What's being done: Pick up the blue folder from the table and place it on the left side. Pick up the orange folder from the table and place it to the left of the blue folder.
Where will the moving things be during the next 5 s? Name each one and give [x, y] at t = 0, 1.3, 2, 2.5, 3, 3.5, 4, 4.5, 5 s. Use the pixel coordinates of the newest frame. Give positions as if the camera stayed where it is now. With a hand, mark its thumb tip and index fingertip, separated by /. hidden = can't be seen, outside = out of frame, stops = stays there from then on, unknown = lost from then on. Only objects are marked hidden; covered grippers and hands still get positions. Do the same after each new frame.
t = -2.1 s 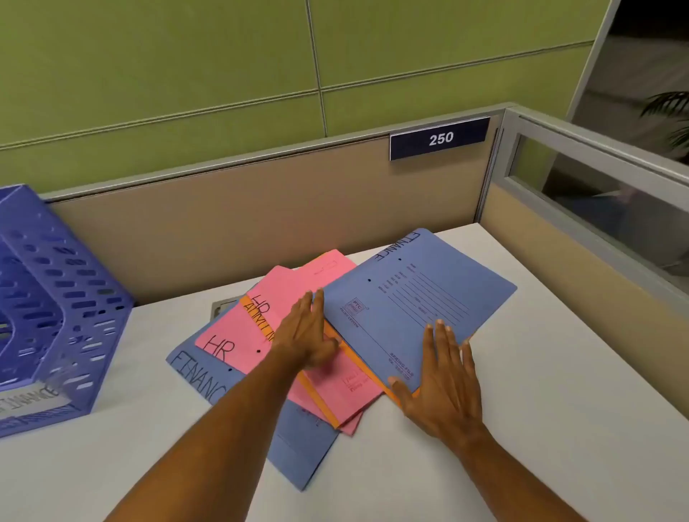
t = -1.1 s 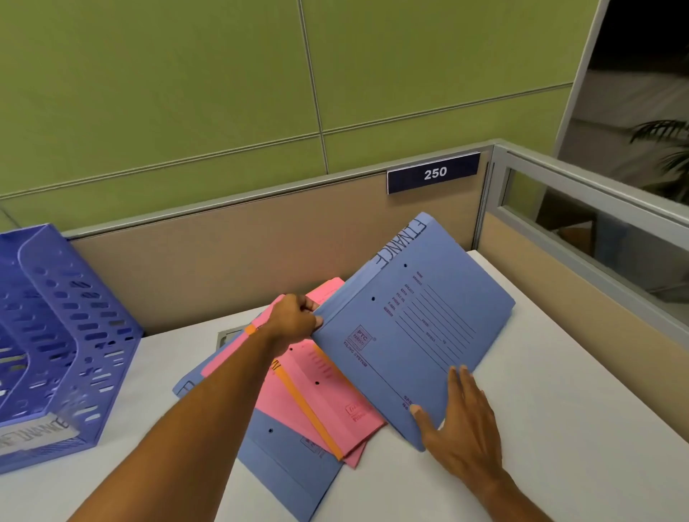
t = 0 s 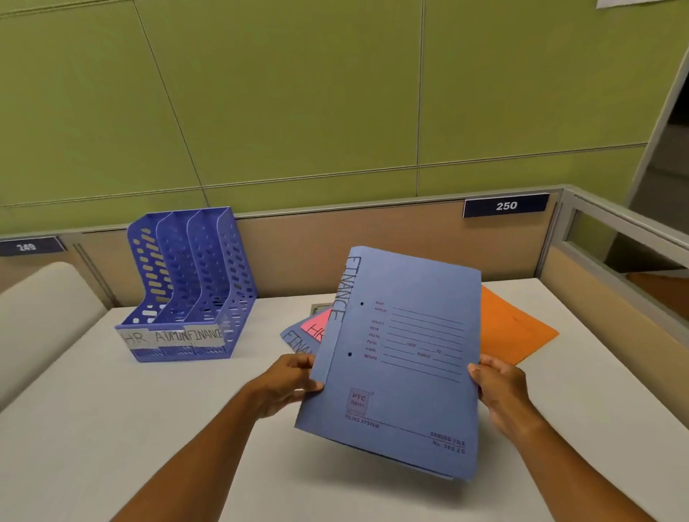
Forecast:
blue FINANCE folder: [398, 357] outside outside [282, 487] stops
orange ADMIN folder: [506, 326] [506, 326] [506, 326] [506, 326] [506, 326] [506, 326] [468, 337] [460, 330] [398, 344]
left hand: [323, 383]/[326, 376] [187, 509]/outside [180, 487]/[177, 511] [259, 499]/[240, 426] [366, 439]/[346, 377] [414, 417]/[386, 367] [412, 401]/[378, 363] [383, 390]/[369, 369] [295, 361]/[306, 362]
right hand: [467, 369]/[459, 359] [344, 516]/outside [345, 489]/outside [329, 509]/[385, 456] [406, 441]/[453, 401] [454, 382]/[478, 385] [468, 386]/[464, 382] [472, 378]/[474, 369] [447, 409]/[441, 399]

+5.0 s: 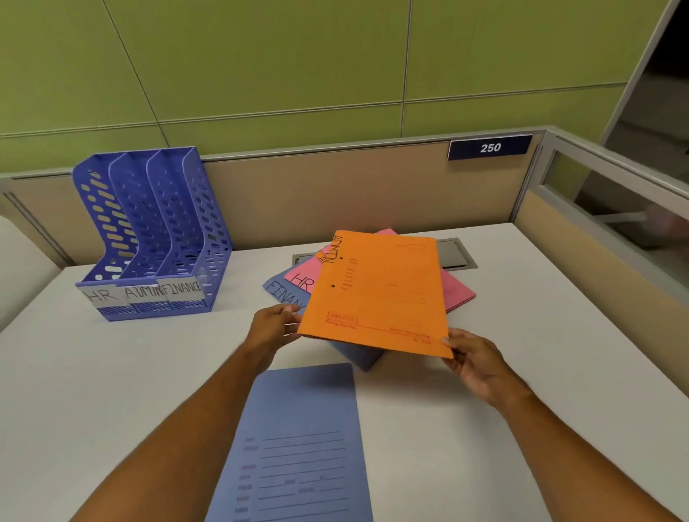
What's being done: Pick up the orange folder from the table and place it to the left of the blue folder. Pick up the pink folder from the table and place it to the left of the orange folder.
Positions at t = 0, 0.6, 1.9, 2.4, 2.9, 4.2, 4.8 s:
orange ADMIN folder: [381, 290] [274, 364] [92, 504] [112, 512] outside [102, 487] [102, 487]
pink HR folder: [454, 291] [454, 291] [454, 291] [454, 291] [454, 291] [454, 291] [396, 279]
left hand: [287, 307]/[297, 307] [187, 364]/[188, 368] outside [9, 511]/[8, 511] [6, 484]/[1, 489] [338, 378]/[311, 322] [369, 360]/[338, 316]
right hand: [439, 342]/[433, 333] [331, 403]/[327, 403] [163, 481]/[168, 476] [177, 487]/[193, 472] [152, 448]/[158, 475] [370, 369]/[411, 333] [412, 324]/[416, 324]

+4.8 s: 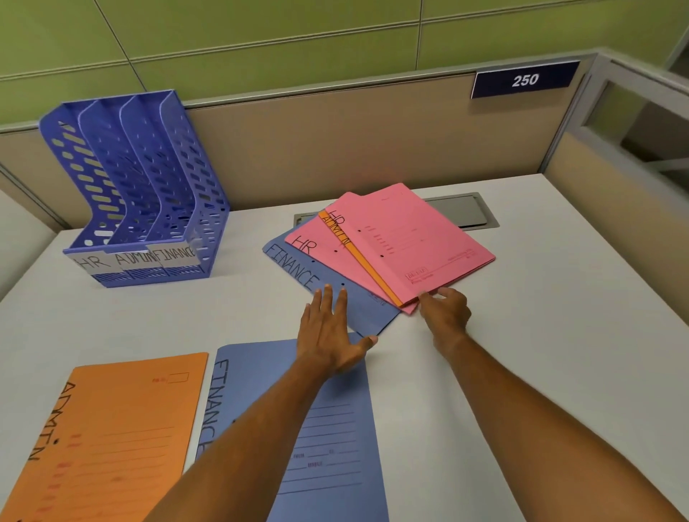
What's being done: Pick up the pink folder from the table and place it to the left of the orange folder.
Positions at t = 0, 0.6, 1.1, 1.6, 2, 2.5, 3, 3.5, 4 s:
pink HR folder: [407, 240] [410, 238] [406, 227] [362, 250] [334, 249] [256, 295] [159, 369] [24, 457] outside
left hand: [374, 332]/[341, 284] [366, 323]/[333, 282] [353, 310]/[330, 290] [308, 279]/[309, 282] [272, 289]/[271, 287] [161, 320]/[161, 318] [29, 396]/[19, 398] outside outside
right hand: [423, 293]/[428, 292] [430, 278]/[436, 283] [416, 268]/[422, 259] [403, 317]/[402, 300] [383, 322]/[382, 306] [336, 296]/[332, 298] [202, 351]/[206, 351] [60, 428]/[67, 427] [4, 474]/[9, 465]

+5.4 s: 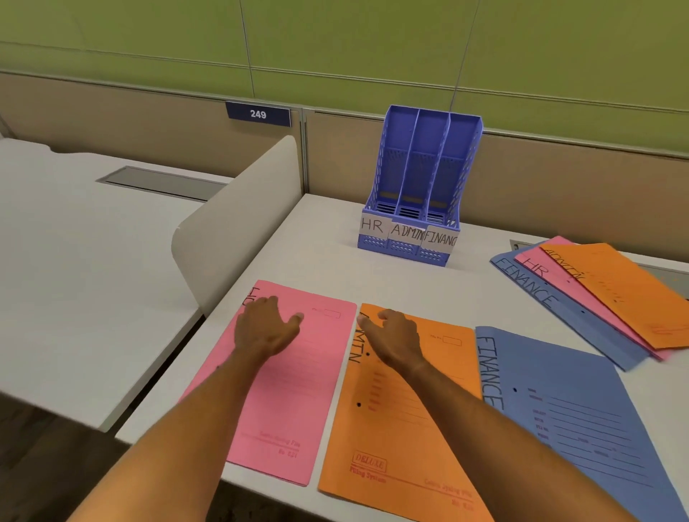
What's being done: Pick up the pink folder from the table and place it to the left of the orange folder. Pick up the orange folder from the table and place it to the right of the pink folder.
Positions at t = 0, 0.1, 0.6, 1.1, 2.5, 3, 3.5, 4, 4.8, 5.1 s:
orange ADMIN folder: [630, 293] [630, 293] [630, 293] [630, 293] [627, 300] [599, 303] [542, 290] [468, 326] [402, 400] [403, 399]
left hand: [304, 312]/[278, 296] [334, 313]/[305, 284] [452, 321]/[420, 272] [561, 332]/[521, 284] [618, 306]/[584, 298] [583, 309]/[580, 307] [513, 299]/[515, 292] [416, 318]/[418, 316] [346, 359]/[342, 366] [343, 326]/[343, 360]
right hand: [362, 316]/[376, 318] [376, 321]/[401, 305] [484, 325]/[521, 295] [589, 331]/[620, 307] [657, 327]/[665, 341] [641, 337]/[639, 341] [640, 310]/[634, 307] [555, 327]/[552, 323] [481, 390]/[478, 387] [479, 366]/[477, 384]

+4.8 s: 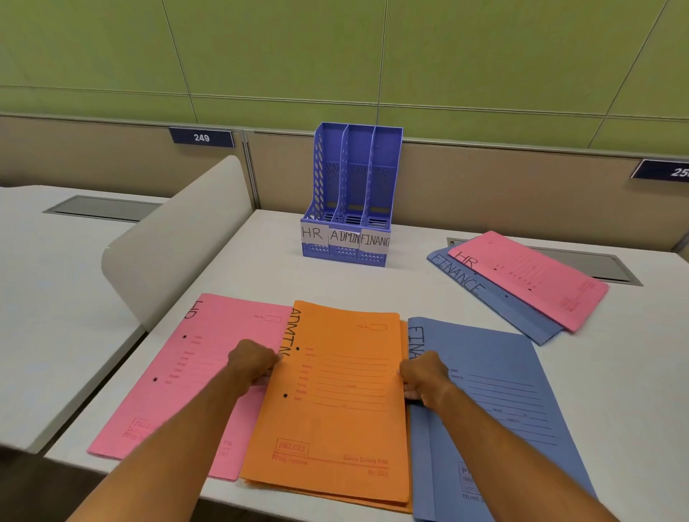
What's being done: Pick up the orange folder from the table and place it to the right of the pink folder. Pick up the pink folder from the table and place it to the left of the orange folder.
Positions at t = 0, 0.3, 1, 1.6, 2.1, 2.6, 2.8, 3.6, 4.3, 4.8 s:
pink HR folder: [527, 277] [527, 277] [527, 277] [527, 277] [527, 277] [513, 279] [514, 276] [481, 278] [428, 275] [344, 291]
left hand: [279, 359]/[276, 366] [273, 326]/[277, 360] [349, 324]/[323, 310] [461, 326]/[435, 282] [516, 324]/[487, 283] [517, 321]/[486, 290] [517, 312]/[489, 290] [502, 285]/[501, 287] [403, 273]/[405, 270] [286, 293]/[291, 291]
right hand: [403, 374]/[402, 371] [400, 351]/[403, 369] [424, 328]/[438, 337] [501, 333]/[532, 311] [551, 320]/[580, 312] [577, 313]/[579, 320] [575, 306]/[578, 305] [577, 319]/[569, 316] [524, 282]/[523, 280] [412, 288]/[410, 289]

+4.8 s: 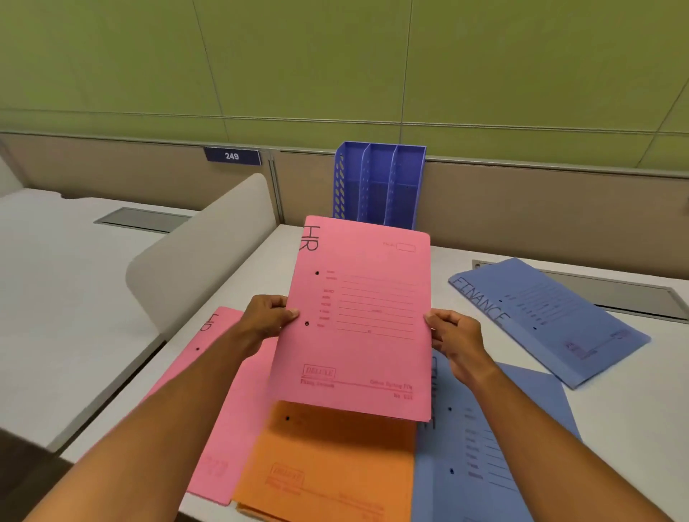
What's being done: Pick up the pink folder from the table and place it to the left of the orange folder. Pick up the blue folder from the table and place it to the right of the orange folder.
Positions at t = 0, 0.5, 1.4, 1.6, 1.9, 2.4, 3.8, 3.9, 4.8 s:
pink HR folder: [357, 312] [265, 360] [235, 388] [234, 386] [228, 368] stops
blue FINANCE folder: [547, 315] [547, 315] [547, 315] [547, 315] [547, 315] [547, 315] [505, 323] [503, 323] [520, 286]
left hand: [291, 315]/[297, 313] [191, 355]/[187, 355] [148, 363]/[149, 365] [162, 353]/[159, 356] [217, 353]/[198, 330] [317, 355]/[292, 310] [532, 322]/[511, 325] [524, 324]/[512, 326] [545, 292]/[539, 295]
right hand: [422, 317]/[420, 318] [310, 355]/[313, 357] [267, 380]/[271, 375] [264, 369]/[273, 372] [272, 348]/[285, 356] [342, 358]/[376, 318] [579, 358]/[591, 347] [579, 357]/[591, 348] [612, 342]/[640, 324]

